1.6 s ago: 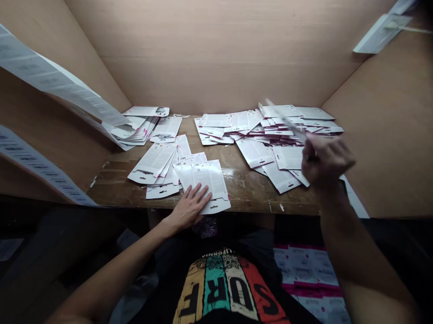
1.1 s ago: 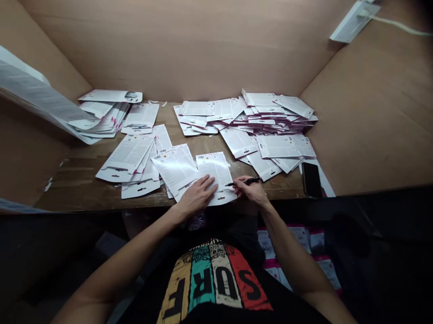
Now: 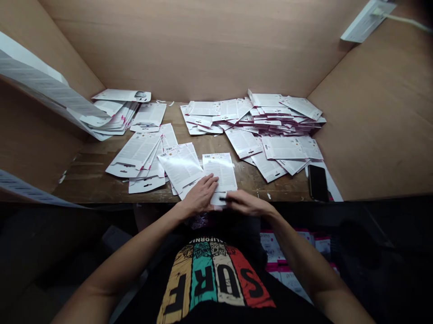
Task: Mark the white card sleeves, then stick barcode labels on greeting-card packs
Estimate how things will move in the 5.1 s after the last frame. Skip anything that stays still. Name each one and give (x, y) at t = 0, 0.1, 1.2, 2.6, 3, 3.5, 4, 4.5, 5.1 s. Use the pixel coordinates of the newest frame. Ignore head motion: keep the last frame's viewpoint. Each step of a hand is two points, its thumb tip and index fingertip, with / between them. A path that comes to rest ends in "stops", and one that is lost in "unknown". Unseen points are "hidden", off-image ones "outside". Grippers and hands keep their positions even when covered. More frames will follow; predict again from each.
black pen: (229, 200) (233, 203) (282, 175) (218, 191) (226, 194) (233, 186) hidden hidden (246, 190)
white card sleeve: (220, 177) (220, 177) (251, 178) (282, 141) (282, 141) (282, 141) hidden hidden hidden
white card sleeve: (181, 169) (181, 169) (181, 169) (211, 177) (213, 179) (215, 180) (274, 142) stops
white card sleeve: (188, 148) (188, 148) (188, 148) (188, 148) (188, 148) (188, 148) (187, 182) (196, 169) (203, 169)
left hand: (222, 210)/(220, 187) (223, 211)/(219, 188) (210, 209)/(214, 194) (211, 189)/(215, 177) (219, 210)/(214, 191) (213, 204)/(221, 197) (192, 197)/(192, 171) (196, 179)/(205, 169) (209, 180)/(205, 171)
right hand: (230, 206)/(228, 208) (232, 221)/(230, 209) (260, 179)/(264, 179) (224, 197)/(223, 198) (228, 207)/(225, 193) (225, 189)/(228, 187) unknown

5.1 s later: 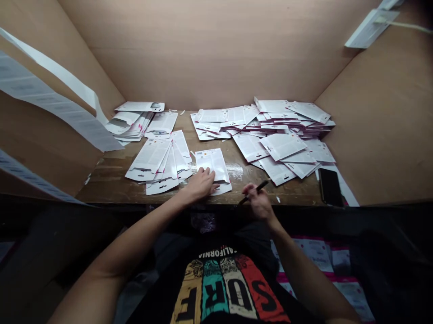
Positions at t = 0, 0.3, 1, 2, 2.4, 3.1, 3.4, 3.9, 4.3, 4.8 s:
black pen: (254, 192) (251, 190) (231, 211) (249, 187) (248, 191) (225, 190) (234, 199) (228, 188) (254, 173) (249, 177)
white card sleeve: (213, 171) (215, 175) (218, 173) (220, 183) (220, 182) (217, 181) (217, 181) (214, 176) (224, 174) (292, 106)
white card sleeve: (148, 158) (148, 158) (148, 158) (148, 158) (148, 158) (148, 158) (148, 158) (148, 158) (148, 158) (204, 178)
left hand: (218, 182)/(214, 174) (217, 190)/(223, 173) (222, 179)/(224, 172) (225, 184)/(229, 173) (226, 188)/(230, 175) (223, 182)/(228, 172) (223, 182)/(222, 175) (216, 198)/(221, 188) (203, 205)/(207, 190) (202, 186)/(204, 175)
right hand: (245, 186)/(240, 194) (238, 187)/(233, 187) (227, 209)/(220, 200) (236, 186)/(235, 188) (234, 190)/(233, 194) (230, 197)/(229, 197) (229, 214)/(231, 209) (228, 190)/(232, 186) (237, 185)/(241, 182) (243, 171)/(241, 180)

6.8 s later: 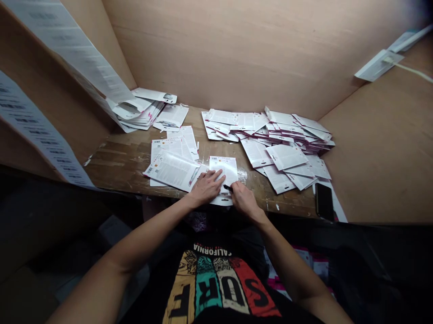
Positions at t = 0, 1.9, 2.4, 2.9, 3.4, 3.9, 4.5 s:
black pen: (228, 188) (238, 198) (227, 190) (234, 198) (246, 192) (275, 163) (255, 184)
white card sleeve: (223, 180) (224, 185) (220, 181) (224, 181) (222, 187) (310, 111) (312, 123)
white card sleeve: (173, 171) (173, 171) (173, 171) (173, 171) (173, 171) (212, 183) (229, 181)
left hand: (219, 186)/(226, 178) (219, 189)/(222, 187) (220, 183)/(224, 178) (224, 206)/(220, 191) (221, 207)/(228, 200) (208, 189)/(207, 175) (230, 196)/(228, 175)
right hand: (233, 191)/(230, 191) (213, 188)/(213, 185) (231, 196)/(229, 195) (233, 204)/(232, 198) (231, 197)/(234, 197) (282, 148)/(270, 159) (246, 182)/(246, 186)

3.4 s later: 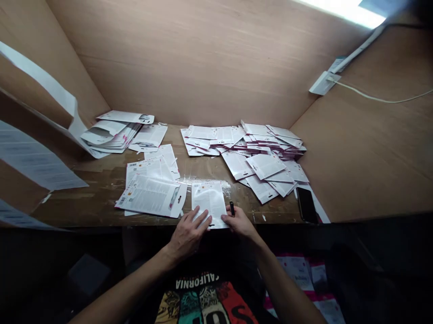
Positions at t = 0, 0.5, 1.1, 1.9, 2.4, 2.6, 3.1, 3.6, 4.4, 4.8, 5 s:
black pen: (232, 209) (255, 177) (240, 199) (225, 203) (238, 218) (236, 230) (239, 228) (244, 226) (226, 225) (253, 188) (289, 145)
white card sleeve: (209, 204) (281, 123) (285, 134) (285, 134) (285, 134) (285, 134) (285, 134) (285, 134) (285, 134) (285, 134) hidden
white card sleeve: (152, 196) (196, 204) (213, 200) (211, 200) (212, 205) (214, 210) (218, 210) (217, 209) (215, 203) (223, 180) (272, 123)
white card sleeve: (141, 170) (141, 170) (141, 170) (141, 170) (141, 170) (141, 170) (141, 170) (141, 170) (141, 170) (141, 170) (149, 185)
left hand: (207, 230)/(215, 220) (193, 210)/(191, 195) (216, 215)/(213, 192) (216, 216)/(213, 192) (217, 224)/(215, 194) (218, 234)/(222, 202) (221, 223)/(230, 212) (220, 228)/(226, 205) (210, 221)/(214, 214) (176, 209)/(184, 195) (149, 191)/(154, 181)
right hand: (217, 217)/(220, 215) (258, 161)/(250, 173) (230, 199)/(232, 202) (223, 207)/(224, 208) (229, 223)/(235, 231) (229, 227)/(236, 240) (228, 231)/(234, 242) (232, 227)/(234, 231) (227, 224)/(230, 224) (239, 191)/(241, 191) (276, 144)/(273, 149)

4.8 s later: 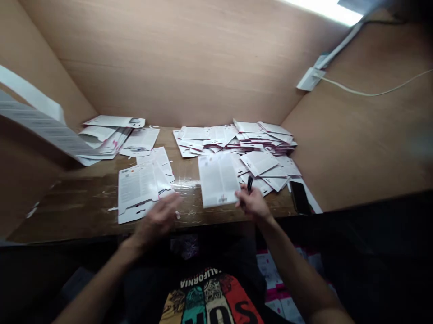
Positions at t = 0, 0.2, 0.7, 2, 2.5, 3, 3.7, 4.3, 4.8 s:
black pen: (250, 184) (282, 141) (229, 195) (215, 214) (210, 204) (281, 148) (230, 195) (219, 199) (211, 219)
white card sleeve: (219, 179) (265, 120) (276, 131) (276, 131) (276, 131) hidden hidden hidden hidden
white card sleeve: (137, 192) (145, 188) (202, 200) (198, 203) (195, 202) (260, 123) (275, 130) stops
white card sleeve: (161, 180) (161, 180) (161, 180) (161, 180) (161, 180) (195, 189) (202, 200) (201, 202) (197, 207)
left hand: (175, 211)/(182, 196) (146, 194)/(150, 184) (203, 206)/(205, 193) (205, 232)/(202, 210) (195, 229)/(203, 217) (191, 189)/(189, 177) (206, 207)/(203, 192) (205, 207)/(202, 192) (207, 239)/(202, 216)
right hand: (235, 188)/(238, 188) (270, 140)/(267, 145) (218, 194)/(221, 196) (218, 238)/(214, 219) (210, 208)/(213, 204) (268, 140)/(264, 151) (218, 200)/(221, 202) (212, 204)/(217, 207) (218, 238)/(215, 220)

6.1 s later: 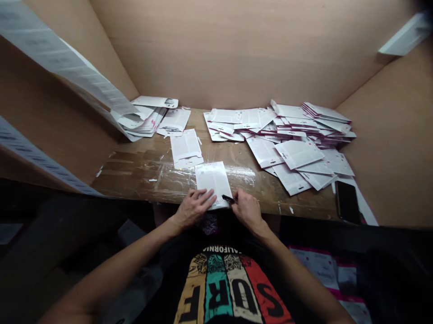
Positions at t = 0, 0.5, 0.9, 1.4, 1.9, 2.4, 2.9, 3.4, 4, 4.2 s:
black pen: (229, 199) (325, 128) (258, 179) (249, 178) (239, 179) (242, 195) (226, 191) (280, 152) (224, 199) hidden
white card sleeve: (214, 184) (299, 110) (328, 111) (328, 111) (328, 111) (328, 111) (328, 111) (328, 111) hidden hidden
white card sleeve: (186, 148) (187, 143) (214, 168) (214, 179) (215, 179) (215, 183) (212, 180) (250, 153) (318, 106) (318, 106)
white card sleeve: (174, 121) (174, 121) (174, 121) (174, 121) (174, 121) (174, 121) (174, 121) (174, 121) (203, 167) (211, 176)
left hand: (209, 208)/(217, 199) (193, 162)/(196, 153) (211, 183)/(213, 174) (217, 189)/(224, 179) (217, 189)/(224, 180) (213, 188)/(218, 182) (213, 201)/(218, 193) (209, 188)/(212, 176) (217, 199)/(214, 183) (211, 198)/(218, 185)
right hand: (232, 201)/(234, 199) (303, 130)/(301, 143) (259, 170)/(251, 183) (236, 177)/(239, 180) (232, 178)/(236, 182) (228, 207)/(230, 209) (227, 194)/(230, 190) (260, 158)/(266, 159) (229, 201)/(219, 191) (226, 210)/(215, 198)

